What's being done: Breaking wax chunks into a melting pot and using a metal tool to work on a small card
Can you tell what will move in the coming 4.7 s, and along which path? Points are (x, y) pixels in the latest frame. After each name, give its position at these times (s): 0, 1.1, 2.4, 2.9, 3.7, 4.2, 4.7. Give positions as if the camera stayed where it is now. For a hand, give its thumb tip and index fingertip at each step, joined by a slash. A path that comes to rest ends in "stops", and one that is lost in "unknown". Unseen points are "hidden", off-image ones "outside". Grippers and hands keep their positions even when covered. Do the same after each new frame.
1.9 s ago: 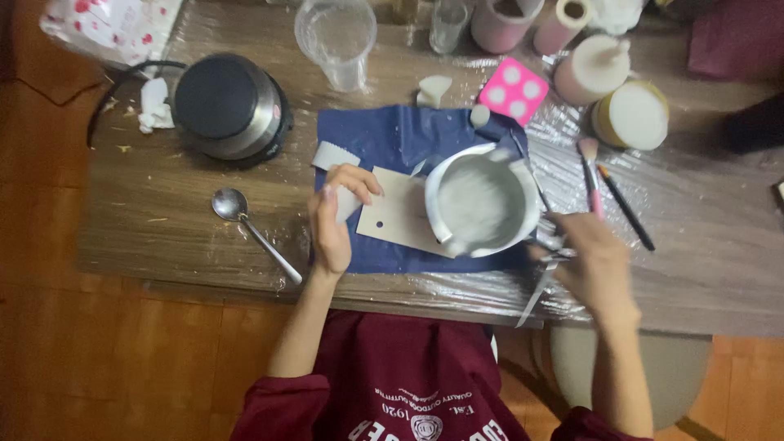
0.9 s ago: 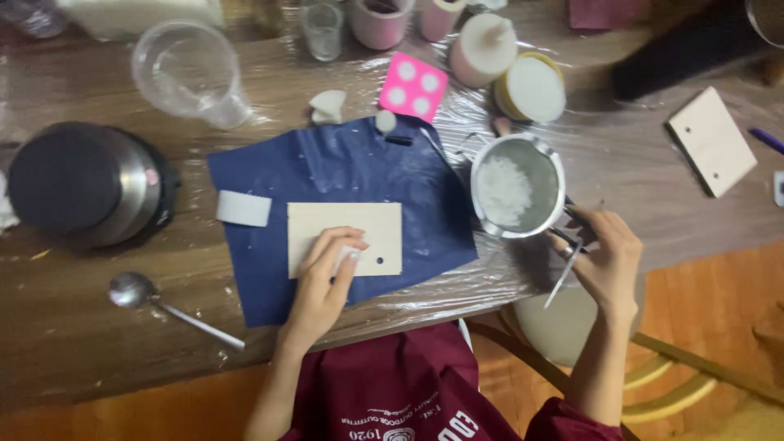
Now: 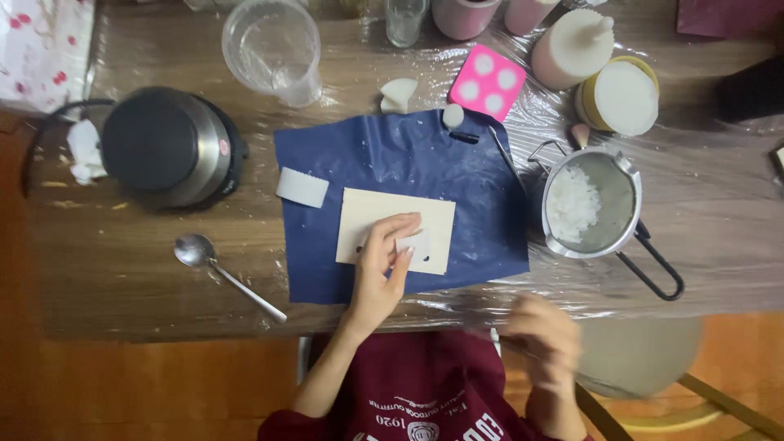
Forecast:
thin metal carving knife: hidden (496, 280) (439, 340) (433, 268) (425, 270) (420, 265) (419, 264)
ribbed white wax piece: (409, 243) (385, 255) (392, 241) stops
left hand: (411, 248)/(412, 225) (411, 265)/(399, 231) (402, 254)/(392, 232) (404, 254)/(393, 235) (401, 253)/(396, 241) stops
right hand: (572, 370)/(509, 332) (478, 285)/(485, 286) (440, 303)/(460, 269) (430, 279)/(432, 263) (439, 293)/(429, 269) (439, 294)/(424, 264) (436, 291)/(421, 264)

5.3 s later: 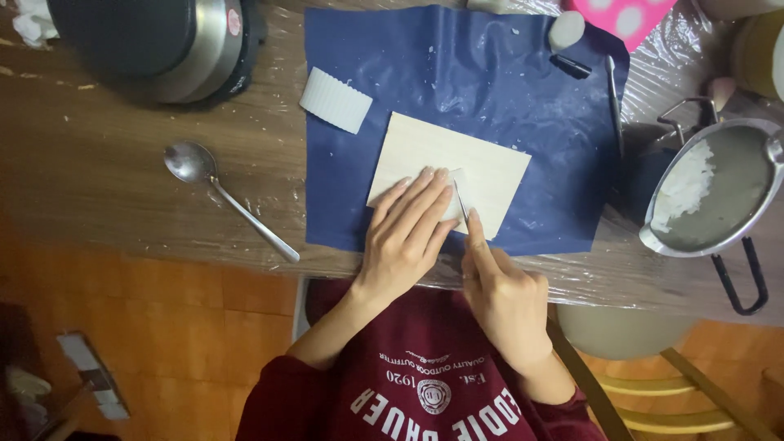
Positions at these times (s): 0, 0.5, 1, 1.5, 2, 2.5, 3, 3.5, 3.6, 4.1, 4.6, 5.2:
thin metal carving knife: (464, 213) (466, 219) (468, 229) (470, 227) (470, 223) (470, 216) (466, 207) (462, 199) (463, 206) (466, 215) (464, 208) (465, 207)
right hand: (475, 251)/(473, 217) (479, 257)/(473, 221) (488, 271)/(475, 231) (491, 281)/(480, 230) (491, 269)/(481, 224) (494, 264)/(480, 216) (496, 256)/(477, 209) (480, 236)/(467, 204) (476, 244)/(469, 212) (490, 254)/(476, 224) (496, 251)/(475, 226) (475, 252)/(474, 213)

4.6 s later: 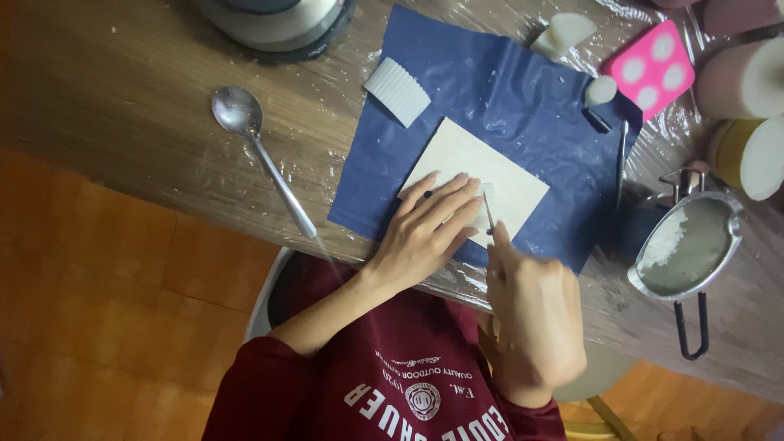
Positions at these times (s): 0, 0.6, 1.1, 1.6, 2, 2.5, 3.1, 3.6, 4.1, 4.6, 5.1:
thin metal carving knife: (490, 218) (493, 216) (492, 214) (489, 211) (487, 214) (488, 238) (488, 233) (488, 245) (487, 245) (486, 246) (484, 255)
right hand: (513, 261)/(497, 236) (496, 258)/(500, 224) (494, 260)/(497, 222) (494, 261)/(498, 217) (493, 266)/(496, 220) (497, 289)/(498, 241) (490, 271)/(496, 236) (493, 282)/(497, 246) (491, 279)/(496, 246) (485, 284)/(496, 250) (487, 292)/(493, 259)

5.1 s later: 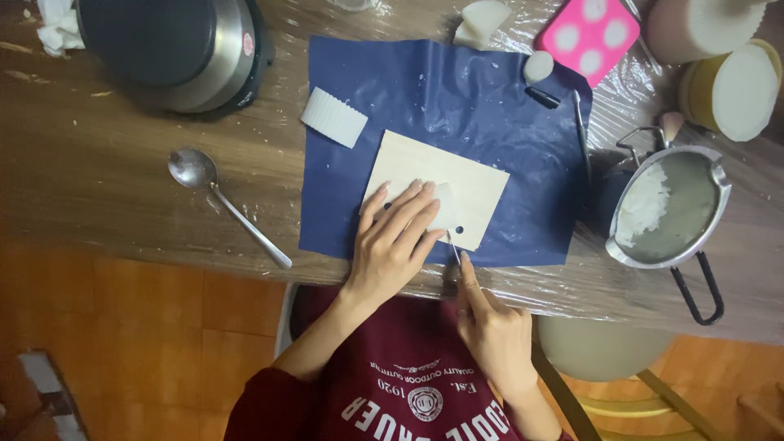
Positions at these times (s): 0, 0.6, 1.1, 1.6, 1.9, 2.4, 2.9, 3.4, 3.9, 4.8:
thin metal carving knife: (457, 254) (456, 252) (457, 250) (458, 252) (457, 253) (456, 238) (459, 252) (460, 255) (452, 222) (459, 257)
right hand: (467, 290)/(464, 257) (466, 285)/(465, 256) (459, 270)/(463, 252) (461, 274)/(462, 270) (459, 273)/(460, 273) (458, 258)/(462, 264) (462, 272)/(465, 271) (463, 277)/(467, 270) (455, 245)/(461, 251) (466, 283)/(468, 292)

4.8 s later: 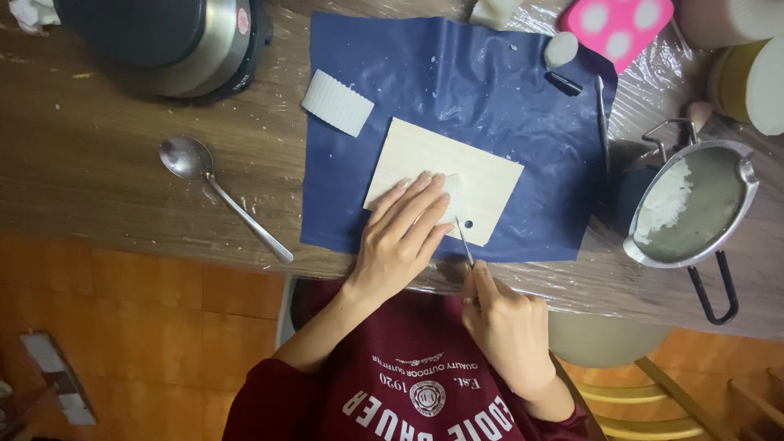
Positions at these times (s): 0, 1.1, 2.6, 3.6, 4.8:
thin metal carving knife: (468, 252) (460, 213) (464, 229) (462, 219) (465, 229)
right hand: (474, 279)/(476, 289) (461, 236)/(468, 237) (467, 255)/(476, 261) (471, 246)/(477, 259) (474, 259)/(480, 267)

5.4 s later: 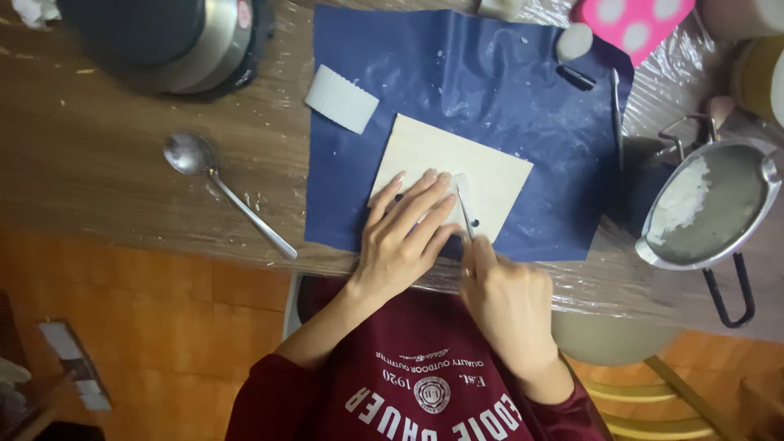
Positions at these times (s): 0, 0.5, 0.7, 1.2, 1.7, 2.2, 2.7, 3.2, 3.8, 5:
thin metal carving knife: (468, 224) (466, 224) (473, 247) (471, 240) (469, 233) (471, 248) (472, 257) (473, 263) (472, 259) (471, 247)
right hand: (470, 251)/(480, 264) (465, 256)/(477, 251) (474, 270)/(484, 273) (474, 266)/(480, 267) (473, 254)/(478, 260) (470, 264)/(477, 260) (474, 274)/(480, 282) (476, 279)/(481, 291) (474, 276)/(483, 294) (473, 266)/(482, 287)

